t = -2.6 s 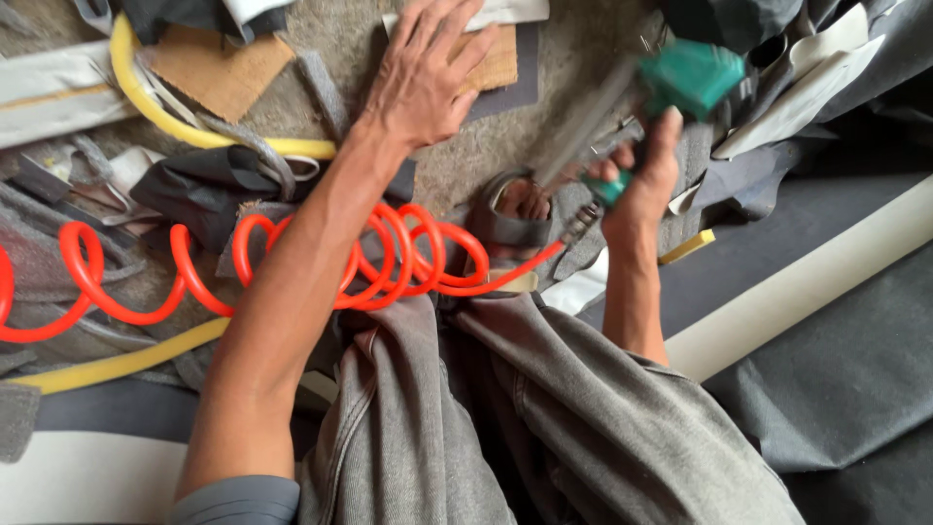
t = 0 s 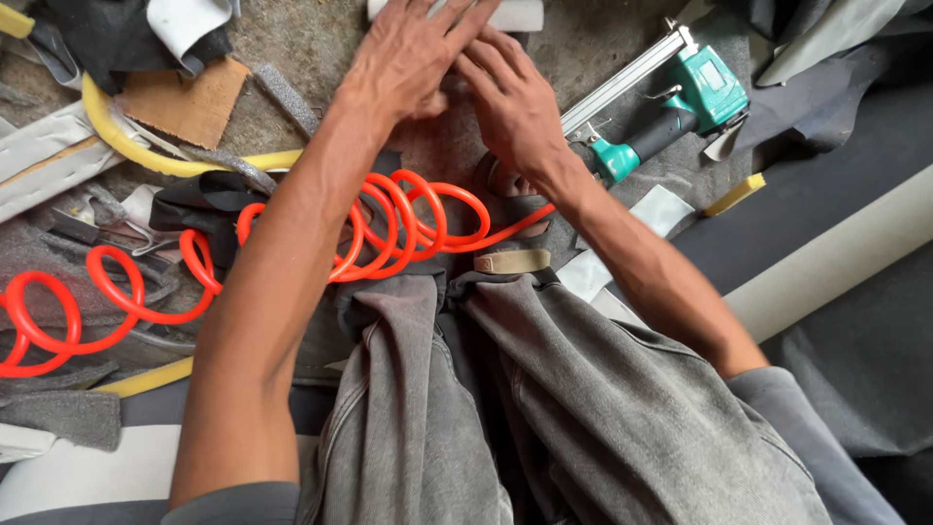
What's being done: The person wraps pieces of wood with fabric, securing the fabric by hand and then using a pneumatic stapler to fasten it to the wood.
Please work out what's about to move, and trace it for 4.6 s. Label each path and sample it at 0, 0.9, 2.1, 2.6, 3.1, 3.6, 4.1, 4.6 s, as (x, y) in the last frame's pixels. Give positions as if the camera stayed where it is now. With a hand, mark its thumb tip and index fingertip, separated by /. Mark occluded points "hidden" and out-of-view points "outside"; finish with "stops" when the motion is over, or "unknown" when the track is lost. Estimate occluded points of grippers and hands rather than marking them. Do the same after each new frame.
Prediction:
green pneumatic stapler: (663, 109) (577, 41) (465, 31) (451, 28) (465, 25) (663, 109) (664, 122) (664, 122)
wood block wrapped in pale fabric: (459, 29) (462, 5) (426, 15) (413, 16) (421, 10) (462, 56) (512, 111) (522, 131)
left hand: (435, 94)/outside (434, 43)/outside (431, 43)/outside (420, 53)/outside (412, 45)/outside unknown
right hand: (484, 106)/(455, 59) (586, 63)/(574, 62) (450, 25)/(466, 31) (445, 33)/(452, 32) (459, 27)/(467, 40) (693, 106)/(652, 113) (548, 130)/(540, 84) (583, 116)/(500, 121)

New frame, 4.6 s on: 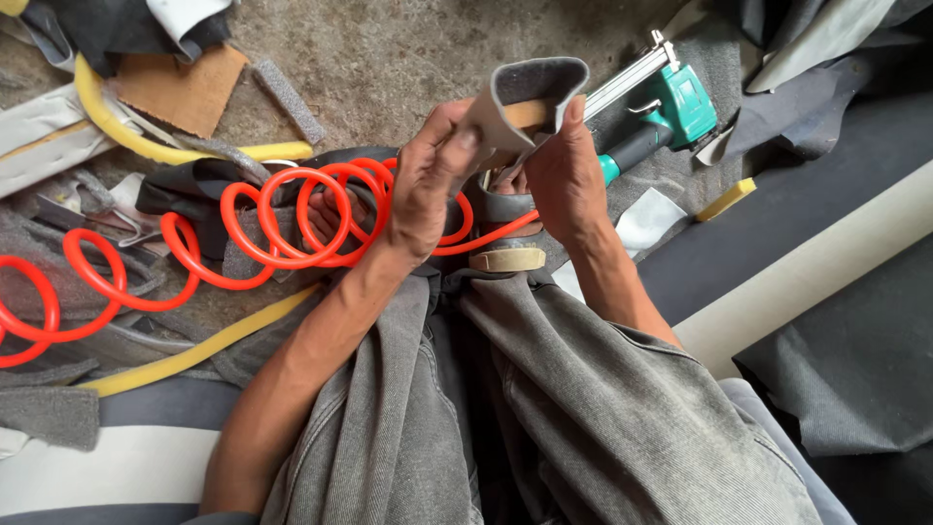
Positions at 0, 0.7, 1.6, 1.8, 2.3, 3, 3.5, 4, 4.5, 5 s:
green pneumatic stapler: (652, 114) (652, 114) (652, 114) (652, 114) (652, 114) (601, 53) (503, 35) (483, 37) (485, 28) (496, 28)
wood block wrapped in pale fabric: (522, 114) (509, 159) (522, 159) (518, 158) (518, 160) (474, 54) (461, 43) (456, 38) outside (450, 10)
left hand: (464, 134)/(490, 120) (496, 166)/(507, 148) (499, 160)/(540, 111) (501, 149)/(528, 106) (512, 200)/(539, 106) (474, 85)/outside (475, 68)/outside (473, 68)/(473, 6) (460, 65)/(458, 24) (458, 73)/(455, 46)
right hand: (583, 100)/(500, 106) (531, 151)/(524, 138) (540, 138)/(532, 131) (535, 140)/(526, 121) (559, 181)/(558, 148) (644, 64)/(603, 77) (514, 19)/(506, 39) (502, 18)/(492, 35) (498, 35)/(490, 45) (495, 25)/(497, 51)

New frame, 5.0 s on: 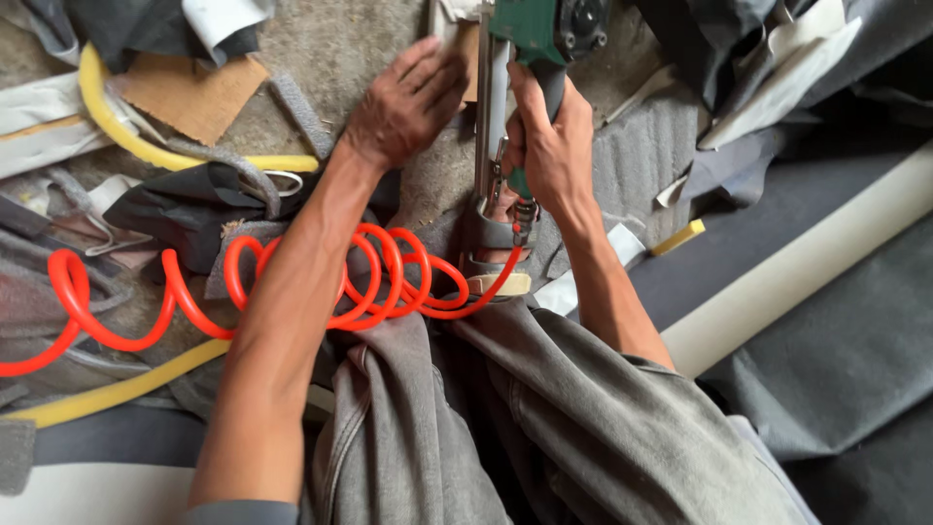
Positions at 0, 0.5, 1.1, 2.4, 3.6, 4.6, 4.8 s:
green pneumatic stapler: (528, 70) (609, 132) (637, 170) (637, 170) (637, 170) (605, 165) (615, 139)
wood block wrapped in pale fabric: (461, 44) (462, 76) (481, 136) (527, 240) (527, 252) (459, 79) (464, 74)
left hand: (461, 101)/(463, 76) (469, 103)/(478, 9) (452, 165)/(438, 127) (505, 247)/(514, 230) (516, 284)/(548, 204) (451, 116)/(469, 33) (451, 118)/(472, 24)
right hand: (518, 66)/(511, 87) (632, 123)/(600, 129) (508, 163)/(504, 136) (545, 245)/(537, 230) (550, 225)/(548, 220) (643, 160)/(605, 145) (656, 151)/(616, 136)

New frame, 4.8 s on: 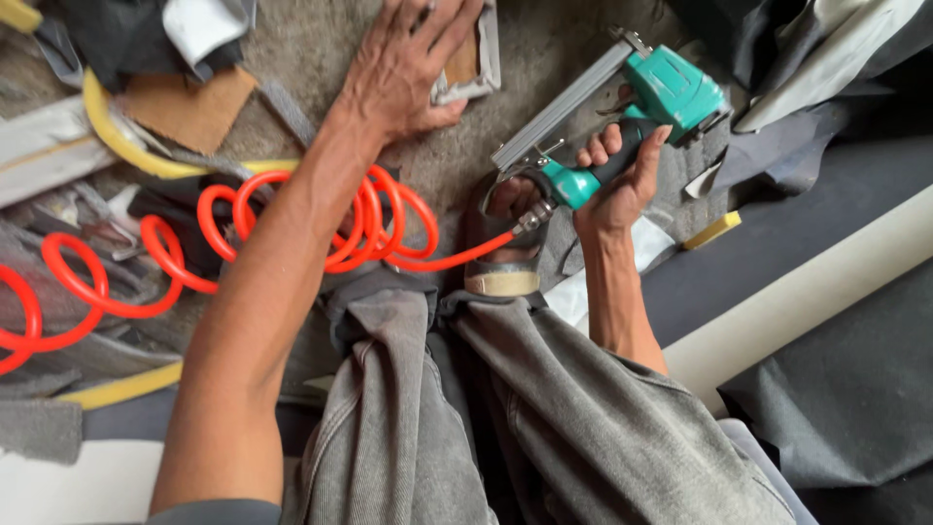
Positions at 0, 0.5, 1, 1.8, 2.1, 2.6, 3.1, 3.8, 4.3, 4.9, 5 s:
green pneumatic stapler: (620, 120) (503, 46) (500, 36) (458, 49) (481, 51) (469, 45) (606, 106) (601, 139) (692, 188) (680, 169) (680, 169)
wood block wrapped in pale fabric: (464, 55) (461, 47) (458, 31) (447, 26) (448, 27) (445, 15) (470, 34) outside outside hidden hidden
dark grey fabric piece with white face: hidden hidden hidden hidden hidden hidden hidden hidden hidden (825, 21) (792, 43)
left hand: (454, 103)/(468, 1) (458, 92)/outside (455, 90)/(448, 14) (454, 89)/(456, 40) (447, 85)/(451, 60) (438, 76)/(449, 62) (470, 86)/outside outside unknown
right hand: (673, 130)/(630, 115) (519, 33)/(509, 59) (504, 31)/(508, 49) (472, 40)/(480, 62) (502, 41)/(497, 49) (474, 34)/(473, 47) (643, 81)/(616, 95) (614, 152)/(604, 148) (700, 208)/(680, 196) (811, 8)/outside (816, 13)/(846, 9)

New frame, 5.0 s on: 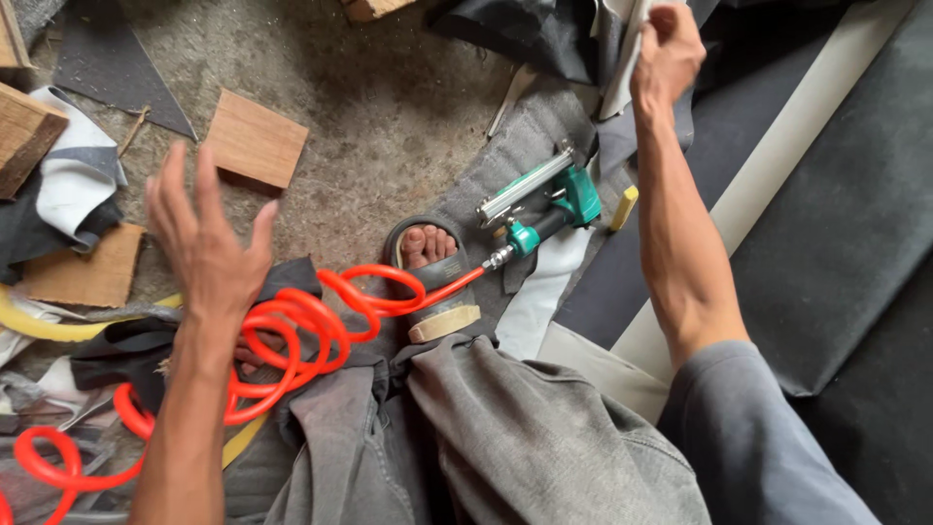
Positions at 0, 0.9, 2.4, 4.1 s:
square wood block: (255, 140) (198, 144) (315, 162) (337, 162)
dark grey fabric piece with white face: (630, 51) (718, 38) (369, 172) (346, 203)
left hand: (280, 213)/(204, 145) (254, 195)/(188, 137) (344, 187)/(304, 120) (338, 210)/(284, 134)
right hand: (636, 22)/(660, 10) (774, 34)/outside (390, 172)/(364, 120) (379, 171)/(314, 130)

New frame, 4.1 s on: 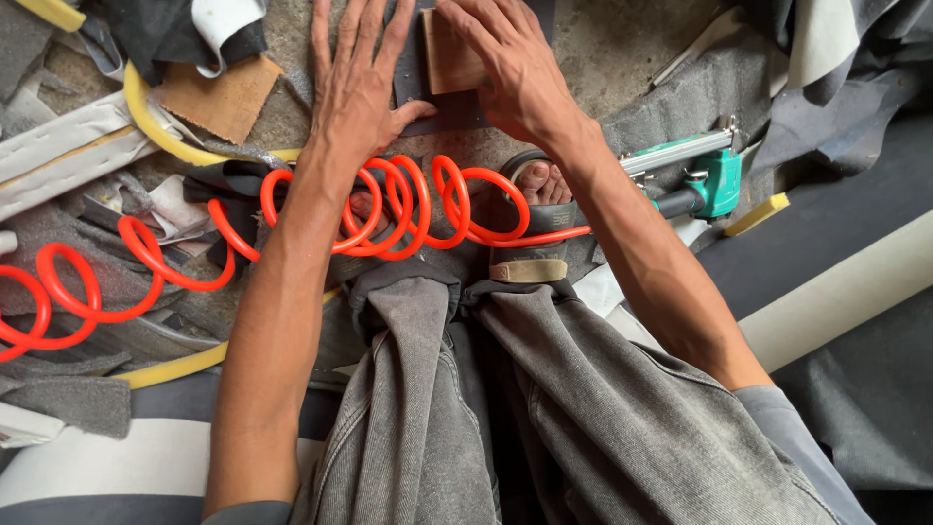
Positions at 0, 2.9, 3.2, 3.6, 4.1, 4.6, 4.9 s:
green pneumatic stapler: (685, 178) (685, 178) (685, 178) (685, 178) (685, 178) (699, 168) (704, 90)
square wood block: (455, 51) (476, 51) (477, 55) (478, 79) (492, 71) (494, 23) (500, 20)
dark grey fabric piece with white face: (445, 105) (487, 92) (463, 69) (510, 39) (519, 70) (523, 55) (526, 51)
left hand: (430, 109)/outside (453, 90)/(461, 72) (451, 90)/(458, 75) (465, 98)/(494, 9) (476, 93)/(506, 7) (479, 52)/outside (463, 46)/outside

